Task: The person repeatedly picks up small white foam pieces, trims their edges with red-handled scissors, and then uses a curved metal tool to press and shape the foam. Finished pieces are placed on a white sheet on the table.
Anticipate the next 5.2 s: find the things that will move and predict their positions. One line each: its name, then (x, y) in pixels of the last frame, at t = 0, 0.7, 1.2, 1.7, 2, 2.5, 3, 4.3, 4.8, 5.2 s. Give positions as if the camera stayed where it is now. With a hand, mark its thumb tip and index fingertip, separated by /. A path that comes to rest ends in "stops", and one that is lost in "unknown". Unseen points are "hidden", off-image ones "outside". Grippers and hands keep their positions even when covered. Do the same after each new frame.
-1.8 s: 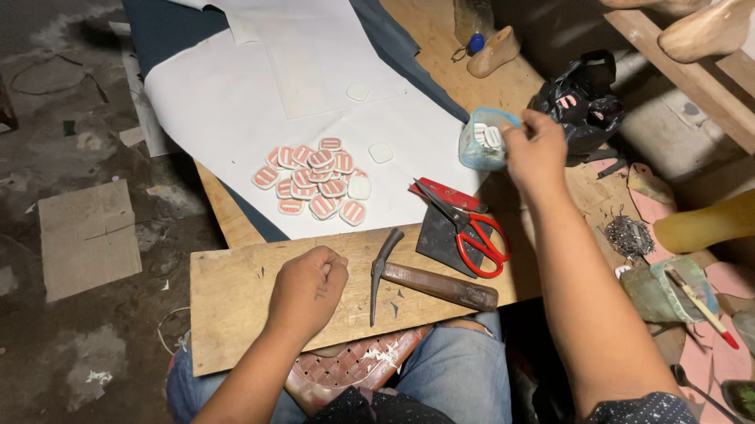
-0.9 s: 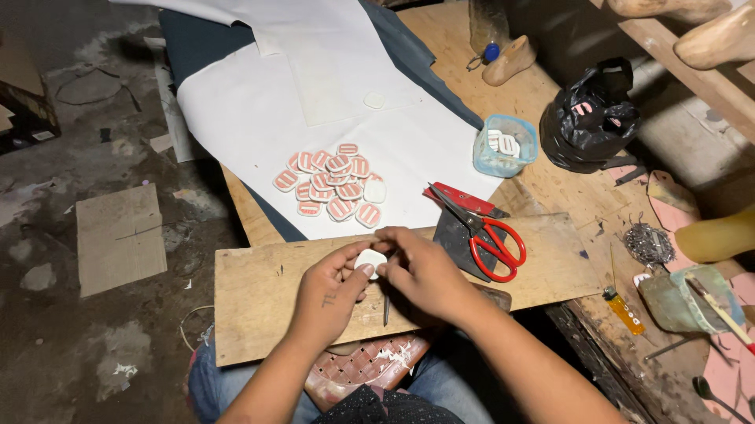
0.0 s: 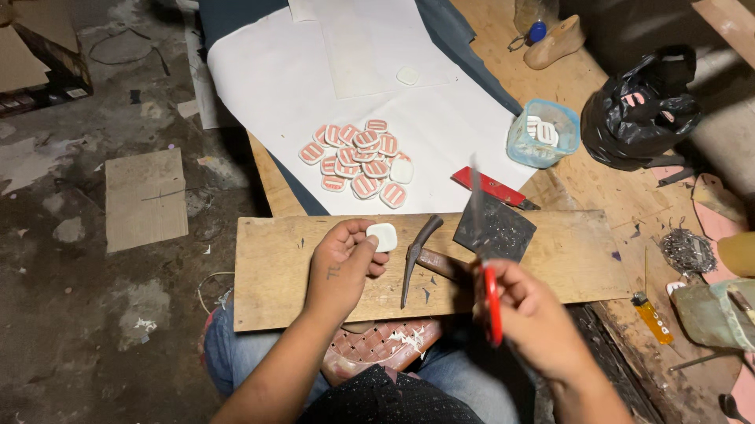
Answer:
red-handled scissors: (486, 271) (443, 317) (440, 315) (439, 317) (439, 320) stops
small white foam piece: (381, 237) (383, 248) (380, 251) (382, 254) (382, 256) (384, 247) (385, 252) (381, 252) stops
left hand: (373, 240)/(376, 228) (368, 243)/(376, 236) (366, 246)/(376, 235) (369, 251)/(381, 240) (371, 251)/(382, 240) (374, 255)/(378, 244) (363, 242)/(380, 251) (363, 245)/(375, 252) (367, 252)/(375, 257) (367, 256)/(369, 253)
right hand: (484, 303)/(477, 274) (447, 334)/(427, 333) (442, 338)/(432, 331) (442, 337)/(439, 338) (440, 341)/(439, 341) (445, 336)/(428, 341) (450, 336)/(433, 343) (444, 338)/(429, 341) (441, 345)/(433, 343) (440, 350)/(436, 344)

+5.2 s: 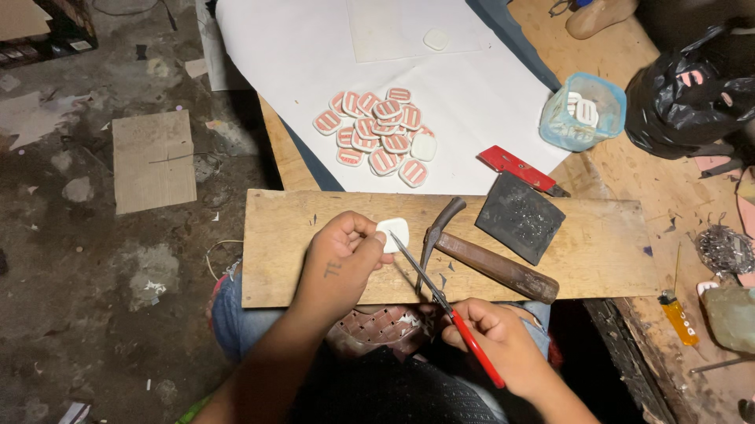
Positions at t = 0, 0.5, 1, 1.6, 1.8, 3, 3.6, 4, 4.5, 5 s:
red-handled scissors: (448, 309) (449, 310) (448, 315) (456, 304) (524, 222) (531, 214) stops
wooden-handled hammer with curved head: (478, 258) (478, 258) (478, 258) (478, 258) (478, 258) (441, 314) (462, 320) (485, 282) (485, 293) (454, 326)
small white foam piece: (393, 234) (397, 227) (391, 236) (383, 229) (376, 230) (404, 241) (421, 276) (425, 266) stops
left hand: (381, 237)/(383, 233) (380, 231)/(383, 221) (374, 225)/(389, 236) (369, 224)/(376, 224) (375, 238)/(378, 215) (395, 254)/(397, 242) (402, 274)/(407, 269) (413, 282)/(414, 274) (406, 274)/(411, 265) (407, 275)/(412, 269)
right hand: (449, 334)/(445, 328) (451, 324)/(433, 325) (446, 328)/(434, 328) (463, 329)/(472, 313) (528, 253)/(550, 232) (437, 315)/(429, 276) (448, 316)/(445, 291) (449, 287)/(452, 264) (444, 297)/(455, 279) (419, 320)/(436, 303)

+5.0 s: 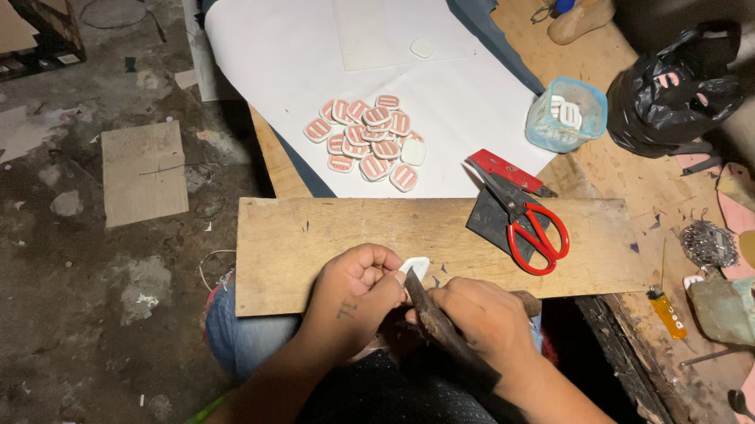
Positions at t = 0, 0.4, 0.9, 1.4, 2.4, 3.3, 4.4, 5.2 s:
wooden-handled hammer with curved head: (448, 327) (461, 329) (461, 261) (439, 250) (441, 273) (435, 252) (446, 317) (442, 317)
small white foam piece: (414, 271) (417, 287) (390, 247) (390, 246) (396, 250) (396, 254) (395, 246) (398, 256)
left hand: (401, 278)/(405, 272) (401, 283)/(404, 281) (385, 274)/(389, 263) (382, 264)/(383, 262) (383, 269)/(391, 257) (389, 270)/(392, 259) (382, 252)/(388, 242) (382, 259)/(389, 253)
right hand: (414, 323)/(430, 305) (416, 322)/(433, 308) (455, 285)/(463, 256) (422, 267)/(422, 238) (428, 282)/(423, 242) (418, 261)/(417, 229) (430, 317)/(434, 281) (425, 318)/(425, 290)

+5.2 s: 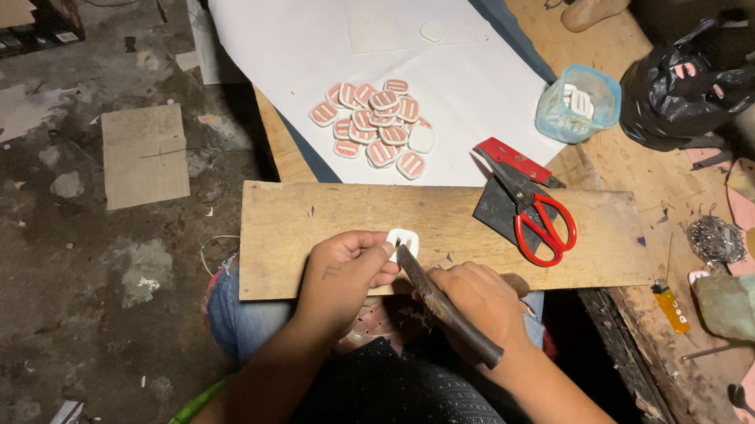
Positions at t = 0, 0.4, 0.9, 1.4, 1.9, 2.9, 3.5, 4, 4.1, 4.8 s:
wooden-handled hammer with curved head: (446, 306) (457, 295) (455, 299) (442, 313) (449, 298) (466, 245) (435, 244) (445, 243) (435, 256) (425, 238)
small white foam piece: (402, 245) (414, 258) (396, 257) (397, 267) (400, 261) (391, 240) stops
left hand: (386, 248)/(393, 242) (397, 264)/(408, 251) (393, 263)/(400, 249) (395, 274)/(407, 264) (382, 263)/(399, 254) (372, 266)/(383, 249) (381, 259)/(381, 253) (383, 258)/(382, 250) (382, 260)/(382, 252) (382, 262)/(384, 258)
right hand: (429, 307)/(430, 279) (422, 299)/(430, 279) (422, 302)/(431, 286) (423, 309)/(421, 282) (417, 302)/(424, 284) (452, 268)/(455, 246) (423, 265)/(417, 238) (426, 267)/(423, 240) (421, 270)/(419, 243) (406, 255)/(406, 231)

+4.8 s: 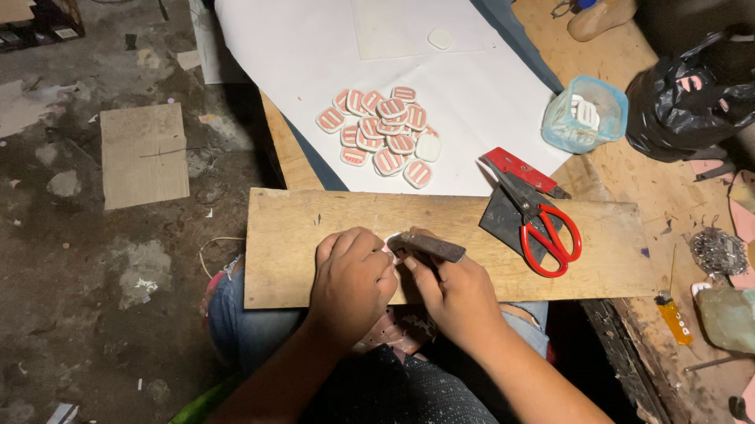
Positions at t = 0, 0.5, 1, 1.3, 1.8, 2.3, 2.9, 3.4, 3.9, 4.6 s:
red-handled scissors: (532, 216) (532, 216) (532, 216) (532, 216) (532, 216) (532, 216) (532, 216) (526, 217) (470, 281) (455, 310)
wooden-handled hammer with curved head: (432, 247) (434, 240) (457, 260) (472, 268) stops
small white foam piece: (393, 247) (391, 250) (397, 243) (419, 257) (609, 104) (590, 118) stops
small white foam piece: hidden hidden hidden hidden hidden hidden (403, 209) (380, 233) (379, 223) (381, 231)
left hand: (387, 270)/(389, 266) (398, 268)/(389, 260) (378, 239)/(386, 242) (397, 249)/(401, 253) (388, 222)/(379, 215) (390, 224)/(380, 216) (387, 214)/(390, 195) (376, 231)/(377, 219) (369, 228)/(369, 204) (367, 226)/(375, 217)
right hand: (411, 263)/(411, 239) (418, 256)/(413, 228) (433, 263)/(434, 234) (435, 263)/(432, 244) (616, 107)/(614, 102) (474, 156)/(475, 143) (412, 215)/(418, 203) (531, 242)/(550, 217) (480, 300)/(470, 276) (462, 324)/(427, 315)

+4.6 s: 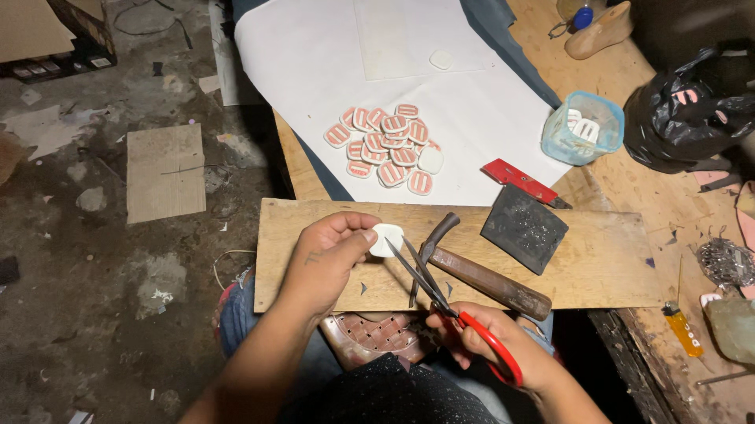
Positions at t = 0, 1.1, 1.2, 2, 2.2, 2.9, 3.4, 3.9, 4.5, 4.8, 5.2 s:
red-handled scissors: (455, 316) (445, 320) (447, 323) (441, 317) (440, 315) (443, 321) (444, 319) (447, 325) (444, 321) stops
left hand: (372, 236)/(380, 227) (377, 244)/(380, 232) (372, 235)/(379, 234) (369, 233)/(381, 246) (368, 235)/(379, 247) (369, 238)/(381, 243) (371, 239)/(385, 250) (372, 248)/(375, 229) (366, 233)/(378, 240) stops
right hand: (465, 332)/(432, 325) (448, 337)/(429, 335) (448, 338)/(431, 334) (442, 342)/(439, 336) (442, 340)/(443, 337) (452, 333)/(428, 336) (447, 342)/(438, 336) (451, 342)/(434, 341) (446, 338)/(433, 338) (443, 340)/(438, 341) (442, 344)/(443, 345)

